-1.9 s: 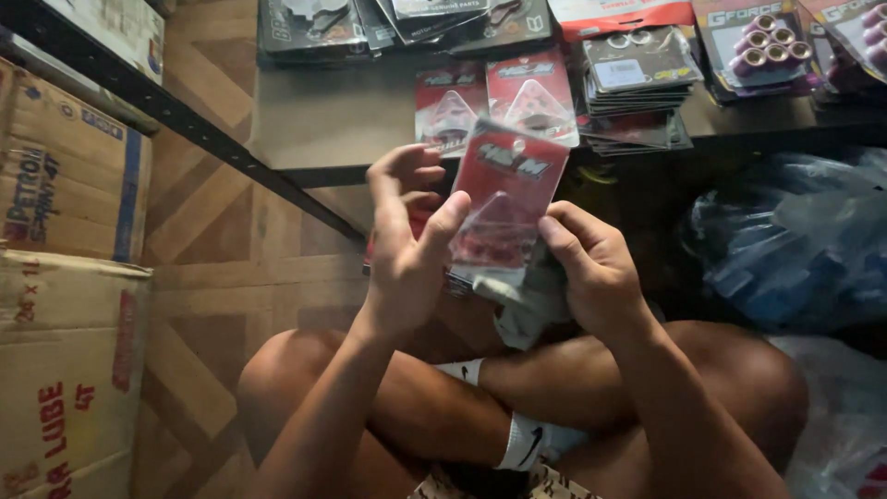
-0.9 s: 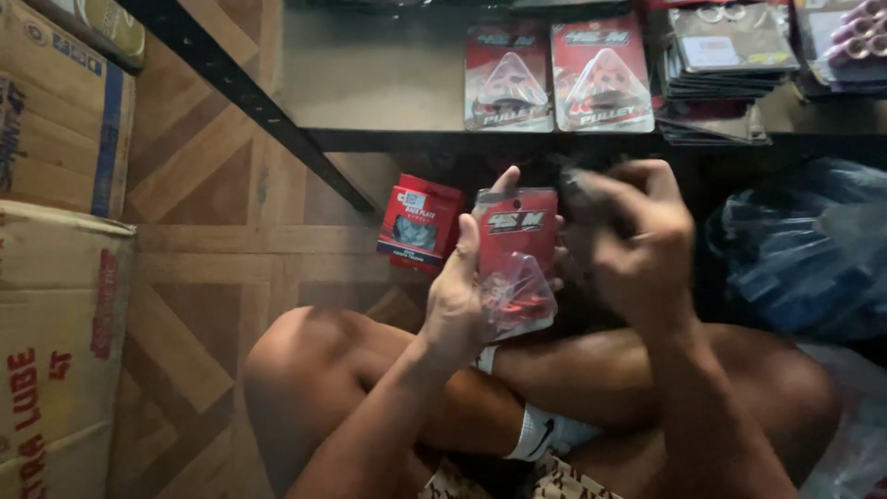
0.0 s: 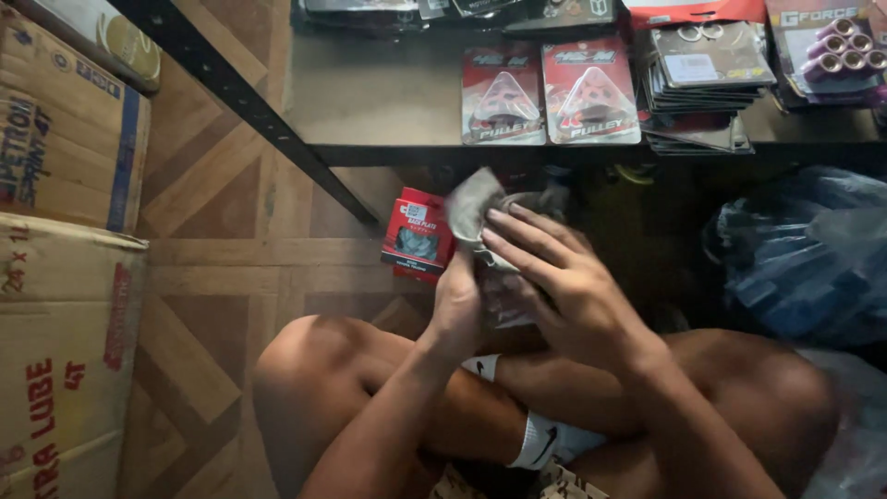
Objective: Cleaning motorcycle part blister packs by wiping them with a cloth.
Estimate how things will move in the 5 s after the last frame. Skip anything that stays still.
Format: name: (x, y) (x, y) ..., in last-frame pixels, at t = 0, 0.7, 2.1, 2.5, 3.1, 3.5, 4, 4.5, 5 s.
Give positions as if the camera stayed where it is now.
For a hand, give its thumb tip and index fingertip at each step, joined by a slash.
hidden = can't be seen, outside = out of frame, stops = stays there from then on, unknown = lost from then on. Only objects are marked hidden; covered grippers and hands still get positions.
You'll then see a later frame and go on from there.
red pulley slider blister pack: (504, 277) (489, 254) (515, 229) (522, 254) (519, 273) (508, 252) (513, 233) (504, 237) (504, 216)
grey wiping cloth: (488, 219) (517, 251) (518, 247) (519, 251) (540, 234) (524, 261) (509, 225) (528, 201) (595, 195)
left hand: (473, 232)/(516, 219) (475, 225)/(506, 233) (487, 199)/(525, 231) (490, 202)/(532, 242) (497, 205)/(545, 226) (483, 199)/(532, 218) (464, 188)/(500, 231) (462, 192)/(503, 214) (439, 190)/(489, 198)
right hand: (510, 272)/(486, 237) (521, 258)/(518, 251) (535, 291)/(525, 248) (542, 296)/(533, 267) (550, 237)/(544, 224) (546, 266)/(526, 232) (521, 280)/(503, 251) (538, 245)/(521, 215) (626, 214)/(632, 183)

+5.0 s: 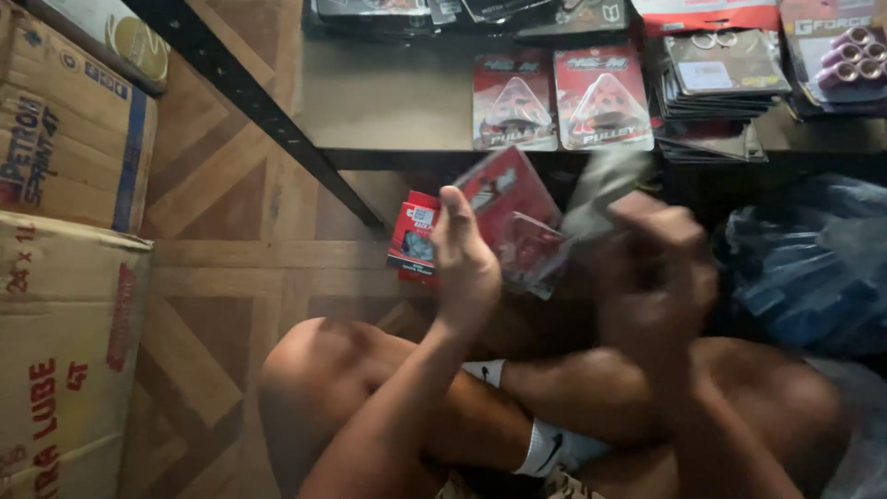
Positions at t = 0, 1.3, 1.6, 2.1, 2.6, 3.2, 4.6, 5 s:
red pulley slider blister pack: (510, 222) (530, 233) (574, 196) (516, 220) (505, 215) (546, 230) (520, 220) (490, 207)
grey wiping cloth: (603, 201) (614, 210) (635, 203) (533, 239) (633, 218) (658, 246) (660, 214) (568, 251)
left hand: (445, 195)/(495, 204) (453, 198)/(501, 209) (495, 209)/(494, 184) (484, 220)/(542, 224) (448, 202)/(497, 191) (454, 206)/(543, 200) (430, 209)/(505, 185) (410, 205)/(475, 178)
right hand: (635, 220)/(641, 189) (667, 224)/(625, 192) (593, 244)/(606, 210) (518, 284)/(504, 234) (651, 227)/(646, 217) (716, 238)/(697, 211) (662, 206)/(705, 187) (554, 263)/(562, 245)

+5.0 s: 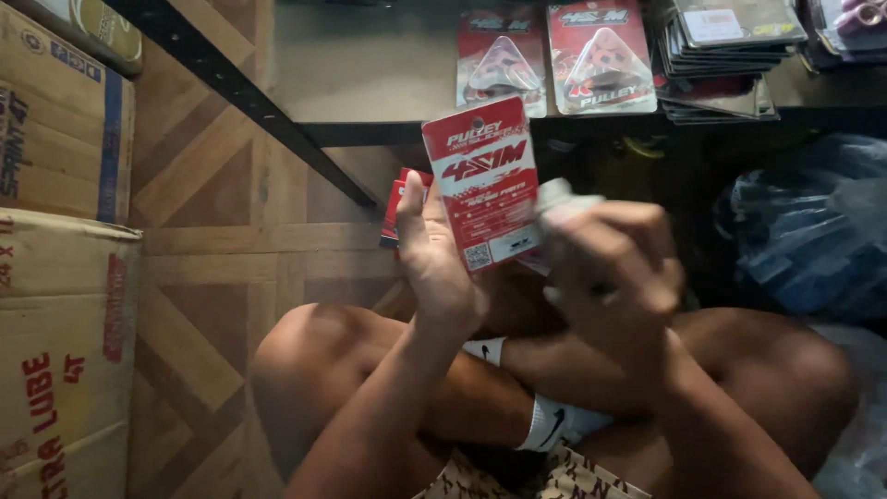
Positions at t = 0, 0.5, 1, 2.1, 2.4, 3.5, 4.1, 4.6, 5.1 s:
red pulley slider blister pack: (485, 184) (492, 185) (551, 210) (574, 240) (581, 237) (523, 216) (506, 197) (582, 228) (565, 220)
grey wiping cloth: (568, 229) (568, 246) (627, 228) (627, 237) (631, 231) (562, 252) (603, 315) (641, 304) (627, 278)
left hand: (400, 184)/(469, 153) (427, 177)/(487, 160) (506, 193)/(551, 176) (547, 210)/(593, 205) (554, 214)/(594, 204) (486, 204)/(540, 202) (483, 183)/(514, 170) (559, 233)/(590, 235) (543, 215)/(551, 216)
right hand: (553, 242)/(562, 222) (576, 224)/(587, 205) (644, 203)/(665, 178) (611, 208)/(617, 184) (606, 216)/(623, 200) (544, 256)/(542, 234) (589, 295)/(579, 290) (597, 221)/(590, 211) (596, 223)/(604, 225)

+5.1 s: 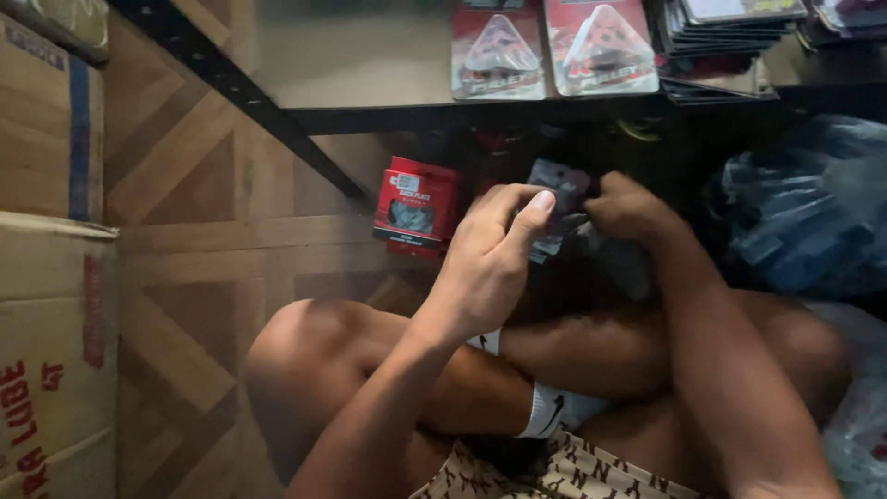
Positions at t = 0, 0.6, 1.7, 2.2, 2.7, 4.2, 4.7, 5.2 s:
red pulley slider blister pack: (557, 205) (544, 221) hidden hidden hidden hidden (577, 206) (577, 206)
grey wiping cloth: (621, 261) (605, 270) (544, 245) (569, 218) (535, 238) (600, 209) (510, 230) (594, 202)
red pulley slider blister pack: (498, 46) (498, 46) (496, 186) (525, 160) (507, 170) (543, 201) (506, 184) (555, 217)
left hand: (542, 199)/(548, 200) (519, 173)/(512, 171) (444, 188)/(500, 170) (466, 176)/(504, 167) (433, 163)/(508, 162) (500, 228)/(521, 157) (451, 174)/(500, 149) (503, 198)/(549, 162)
right hand: (588, 207)/(596, 208) (565, 220)/(583, 223) (513, 235)/(527, 202) (550, 213)/(559, 177) (505, 274)/(505, 223) (576, 218)/(592, 205) (515, 273)/(515, 233) (593, 191)/(600, 172)

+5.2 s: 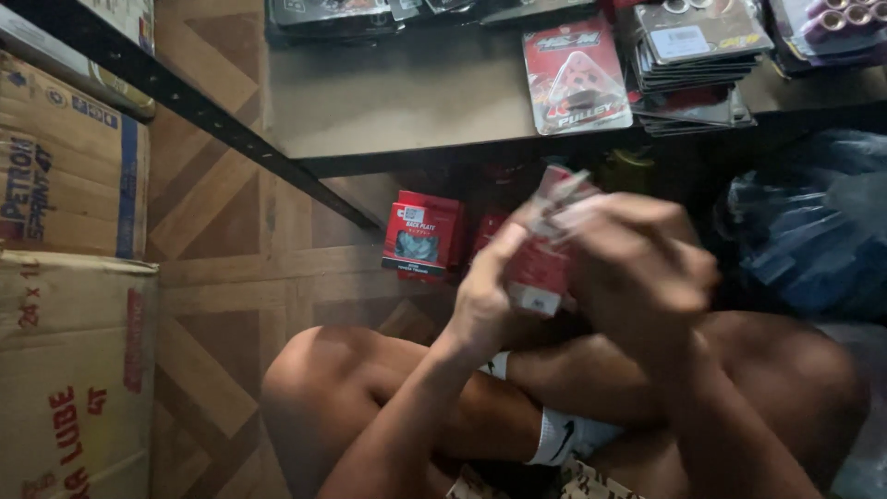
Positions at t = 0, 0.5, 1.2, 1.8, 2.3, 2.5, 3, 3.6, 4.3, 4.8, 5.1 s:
grey wiping cloth: (582, 229) (569, 206) (632, 213) (545, 263) (524, 270) (582, 240) (545, 256) (527, 244) (616, 209) (559, 296) (567, 320)
red pulley slider blister pack: (550, 243) (548, 266) (495, 211) (527, 222) (490, 209) (447, 199) (467, 208) (520, 215) (523, 225) (531, 215) (556, 220)
left hand: (498, 227)/(541, 192) (515, 231)/(565, 227) (450, 205)/(503, 195) (469, 219)/(519, 219) (448, 215)/(499, 213) (396, 222)/(460, 186) (412, 221)/(469, 190) (471, 230)/(519, 214) (473, 225)/(525, 209) (518, 250)/(518, 193) (538, 269)/(548, 215)
right hand: (582, 218)/(583, 202) (577, 208)/(582, 197) (606, 201)/(615, 187) (522, 252)/(524, 229) (511, 297)/(510, 260) (545, 263)/(564, 226) (544, 276)/(544, 247) (511, 297)/(504, 249) (599, 200)/(603, 171) (587, 220)/(551, 202) (608, 209)/(584, 204)

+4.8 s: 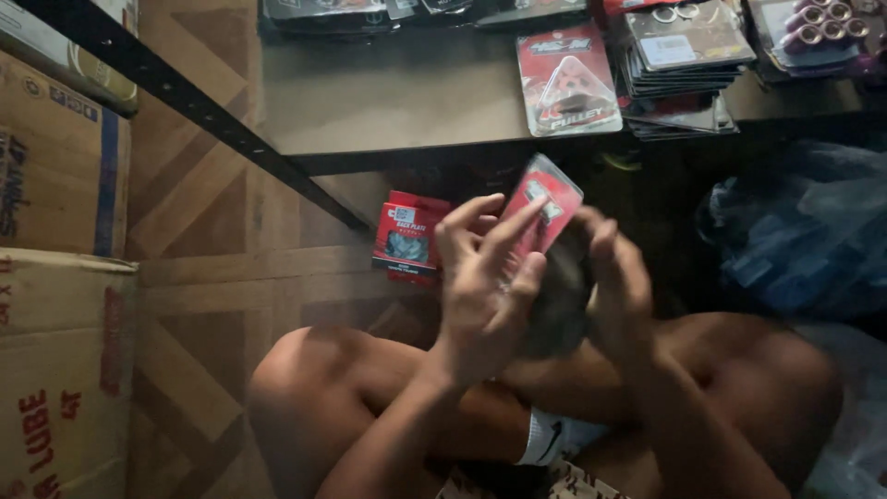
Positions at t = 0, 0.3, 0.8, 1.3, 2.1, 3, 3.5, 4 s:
grey wiping cloth: (557, 302) (564, 326) (576, 301) (526, 298) (556, 258) (570, 255) (559, 265) (562, 258)
red pulley slider blister pack: (534, 222) (558, 227) (510, 266) (518, 259) (509, 276) (501, 284) (509, 285) (500, 284)
left hand: (521, 256)/(523, 199) (540, 275)/(552, 222) (497, 235)/(518, 177) (479, 229)/(534, 243) (482, 223)/(541, 235) (466, 222)/(534, 216) (462, 225)/(532, 249) (462, 216)/(530, 241)
right hand: (587, 228)/(552, 209) (607, 218)/(584, 212) (542, 252)/(542, 237) (497, 317)/(506, 284) (521, 272)/(527, 247) (536, 254)/(553, 227) (519, 259)/(527, 240) (529, 251)/(537, 229)

